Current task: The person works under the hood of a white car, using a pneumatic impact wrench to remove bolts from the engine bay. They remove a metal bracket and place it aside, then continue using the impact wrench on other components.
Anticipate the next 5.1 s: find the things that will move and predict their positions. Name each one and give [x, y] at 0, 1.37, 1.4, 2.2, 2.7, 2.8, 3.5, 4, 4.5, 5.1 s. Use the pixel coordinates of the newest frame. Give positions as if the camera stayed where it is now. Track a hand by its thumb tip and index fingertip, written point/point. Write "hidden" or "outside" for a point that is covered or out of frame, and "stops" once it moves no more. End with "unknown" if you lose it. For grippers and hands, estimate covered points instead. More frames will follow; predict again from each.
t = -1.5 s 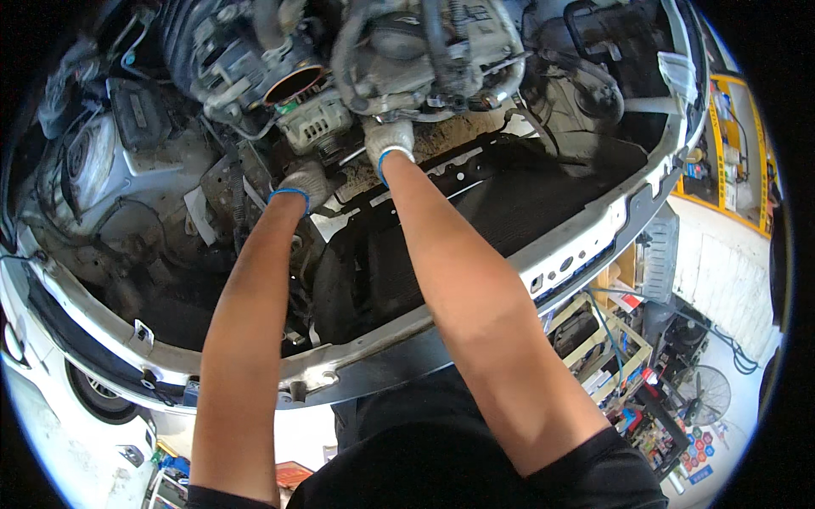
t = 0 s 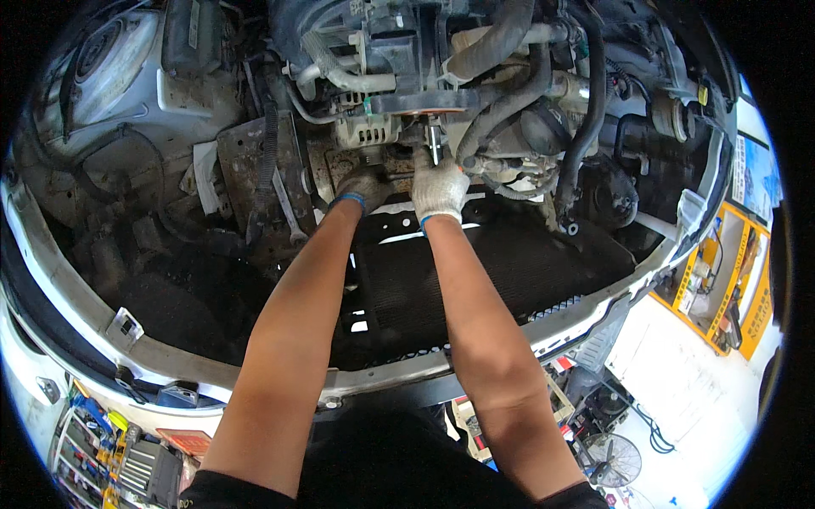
chrome ratchet wrench: [434, 143] hidden hidden [524, 235] [511, 208] [508, 203] [490, 172] [484, 170] [479, 168] [510, 171]
left hand: [393, 188]/[382, 178] [400, 228]/[389, 200] [425, 234]/[414, 206] [501, 234]/[488, 216] [444, 172]/[438, 151] [443, 165]/[438, 151] [431, 160]/[447, 150] [445, 155]/[458, 146] [422, 157]/[435, 153] [447, 154]/[453, 153]
right hand: [418, 150]/[443, 152] [432, 187]/[430, 188] [444, 190]/[442, 190] [571, 242]/[561, 228] [535, 183]/[529, 175] [537, 186]/[529, 177] [543, 186]/[536, 174] [551, 176]/[546, 173] [509, 176]/[511, 173] [560, 180]/[554, 178]

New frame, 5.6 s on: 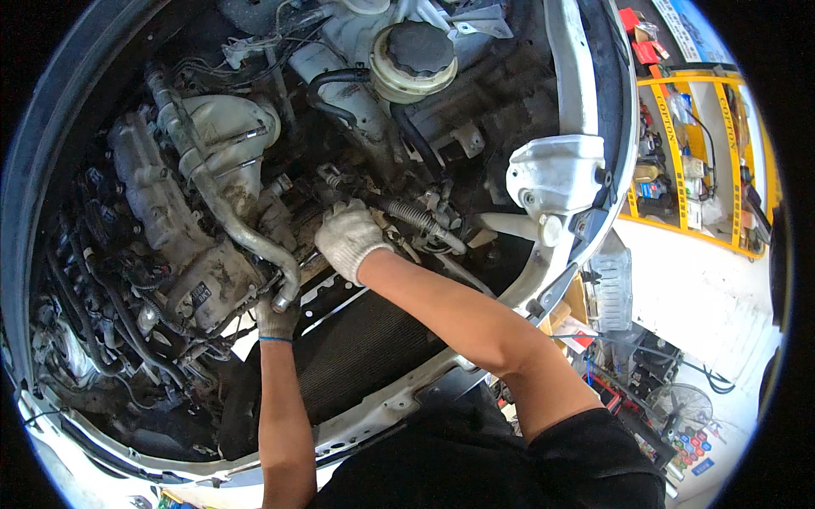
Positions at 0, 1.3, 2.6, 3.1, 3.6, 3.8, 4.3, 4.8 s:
chrome ratchet wrench: [309, 260] [309, 259] [475, 475] [511, 456] [516, 454] [512, 455] stops
left hand: [261, 275]/[275, 265] [258, 267]/[269, 259] [473, 468]/[480, 439] [528, 419]/[521, 416] [419, 380]/[416, 381] [419, 386]/[413, 384] [507, 414]/[498, 410] [465, 408]/[455, 401]
right hand: [346, 250]/[344, 241] [330, 247]/[333, 241] [476, 493]/[475, 477] [521, 483]/[520, 472] [516, 456]/[511, 454] [513, 455]/[509, 454] [511, 451]/[508, 451] [508, 457]/[504, 456]

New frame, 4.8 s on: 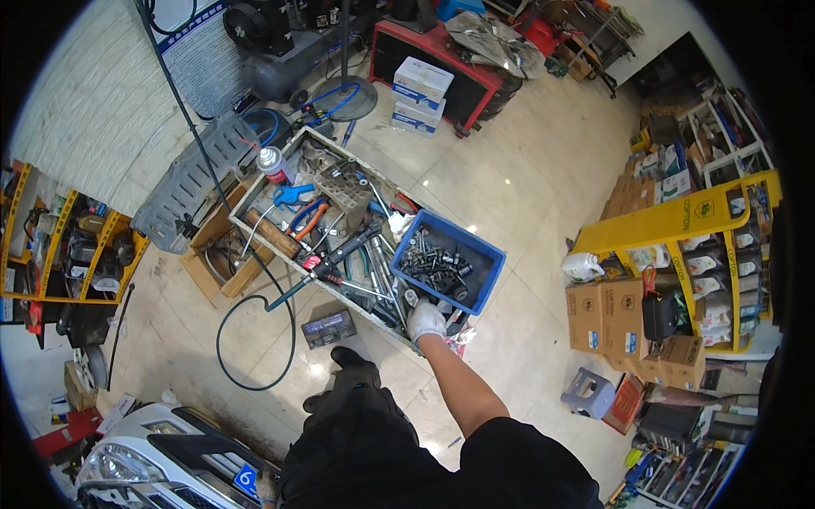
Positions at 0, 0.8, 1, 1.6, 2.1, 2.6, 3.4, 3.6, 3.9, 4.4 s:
chrome ratchet wrench: [414, 302] [272, 359] [264, 380] [244, 446] [348, 319] [415, 311] [264, 404] [254, 408] [237, 452] [236, 464]
metal socket with extension: hidden hidden hidden [249, 463] hidden hidden [262, 432] [254, 428] [230, 456] [228, 465]
left hand: [267, 466]/[270, 466] [270, 466]/[268, 464] [271, 461]/[270, 459] [246, 456]/[254, 452] [249, 401]/[246, 389] [275, 478]/[274, 477] [289, 437]/[265, 406] [260, 436]/[252, 422] [232, 457]/[225, 440] [222, 470]/[225, 465]
right hand: [416, 308]/[420, 309] [280, 374]/[273, 367] [205, 496]/[201, 500] [257, 452]/[256, 442] [339, 330]/[351, 322] [409, 318]/[419, 316] [257, 423]/[278, 420] [252, 408]/[265, 423] [247, 459]/[252, 459] [242, 436]/[239, 429]

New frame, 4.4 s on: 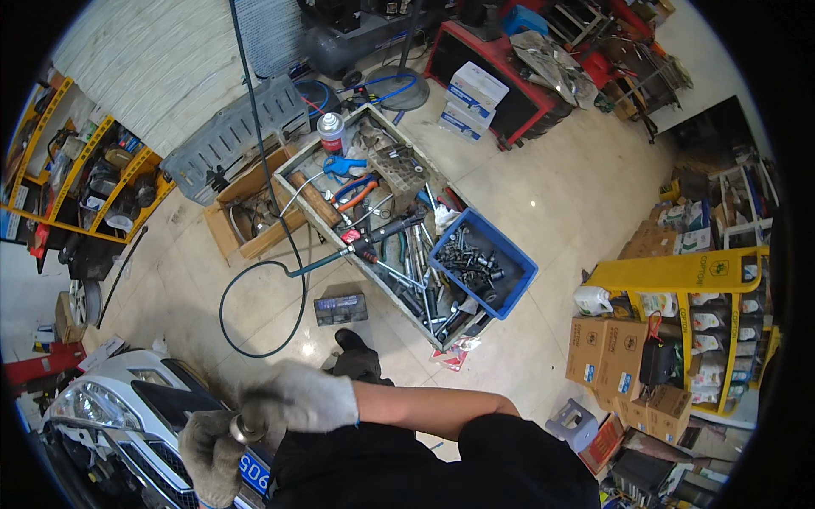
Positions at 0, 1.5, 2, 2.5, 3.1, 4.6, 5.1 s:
chrome ratchet wrench: [244, 430] [248, 429] [253, 433] [259, 438] [204, 508] outside outside
metal socket with extension: [234, 430] hidden hidden [269, 432] [199, 504] outside outside
blue plastic bin of sockets and bolts: [483, 263] [527, 251] [468, 274] [478, 266] stops
left hand: [229, 435]/[228, 429] [250, 426]/[253, 429] [260, 442]/[257, 444] [256, 440]/[262, 442] outside/[209, 508] outside outside
right hand: [260, 399]/[255, 392] [545, 291]/[542, 294] [495, 303]/[493, 305] [413, 277]/[427, 250] outside/[210, 508] outside outside

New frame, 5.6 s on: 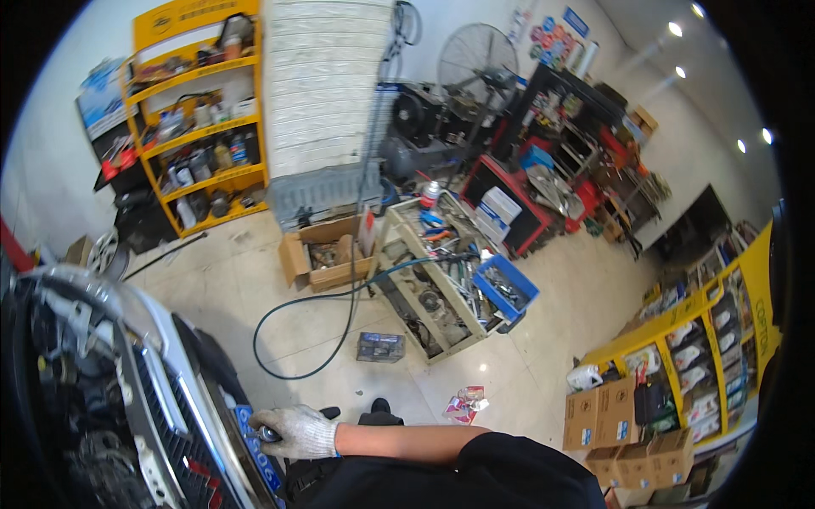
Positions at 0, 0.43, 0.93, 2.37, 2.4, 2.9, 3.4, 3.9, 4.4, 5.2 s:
chrome ratchet wrench: [266, 434] [359, 334] [386, 297] [365, 398] [364, 402] [341, 442] [358, 434] [359, 428] [361, 422] [375, 433]
metal socket with extension: [284, 400] [363, 310] [381, 263] [360, 380] [358, 386] hidden hidden hidden hidden hidden
blue plastic bin of sockets and bolts: [506, 286] [506, 286] [506, 286] [543, 307] [542, 306] [508, 296] [496, 295] [504, 284] [507, 276] [507, 276]
left hand: [164, 506]/[156, 505] [362, 335]/[349, 322] [387, 274]/[380, 272] [368, 375]/[357, 379] [368, 383]/[357, 387] [347, 434]/[343, 439] [358, 429]/[354, 434] [349, 430]/[346, 434] [349, 427]/[344, 431] [382, 423]/[377, 430]
right hand: [263, 447]/[253, 424] [369, 345]/[365, 307] [423, 298]/[429, 273] [546, 330]/[544, 329] [544, 328]/[543, 328] [525, 315]/[522, 319] [519, 308]/[518, 316] [526, 293]/[539, 285] [465, 332]/[460, 330] [464, 327]/[469, 320]

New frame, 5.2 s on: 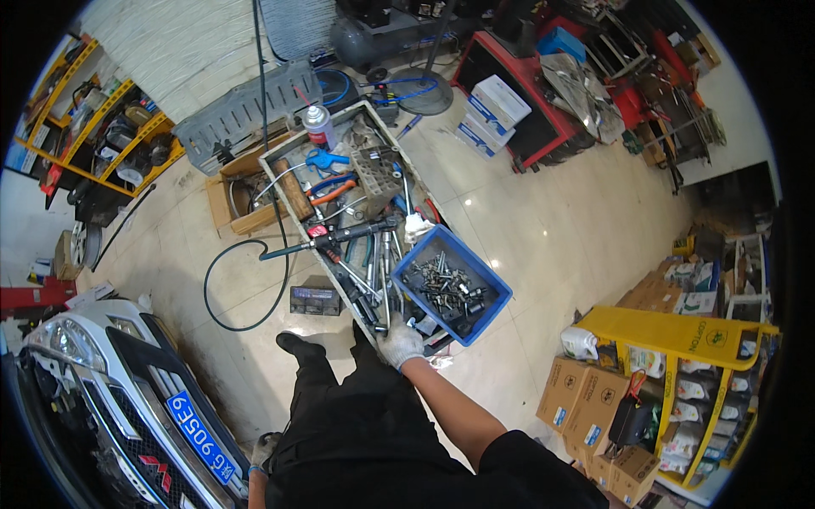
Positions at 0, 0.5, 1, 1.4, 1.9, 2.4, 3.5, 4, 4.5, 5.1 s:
chrome ratchet wrench: [270, 442] [276, 447] [288, 458] [283, 454] [285, 461] hidden hidden hidden [230, 412] hidden
black and red pneumatic wrench with hose: [354, 233] [358, 231] [375, 264] [382, 267] [371, 269] stops
left hand: [276, 434]/[276, 435] [281, 440]/[280, 440] [293, 447]/[297, 449] [283, 443]/[286, 451] [288, 454]/[289, 454] [287, 460]/[294, 460] [290, 462]/[294, 464] [282, 464]/[283, 465] [240, 412]/[236, 408] [288, 448]/[289, 449]
right hand: [380, 338]/[395, 322] [334, 243]/[330, 231] [351, 275]/[345, 267] [362, 285]/[355, 278] [344, 258]/[339, 248] [363, 196]/[405, 168] [392, 180]/[420, 154] [457, 215]/[471, 200] [459, 408]/[462, 411] [421, 418]/[432, 405]

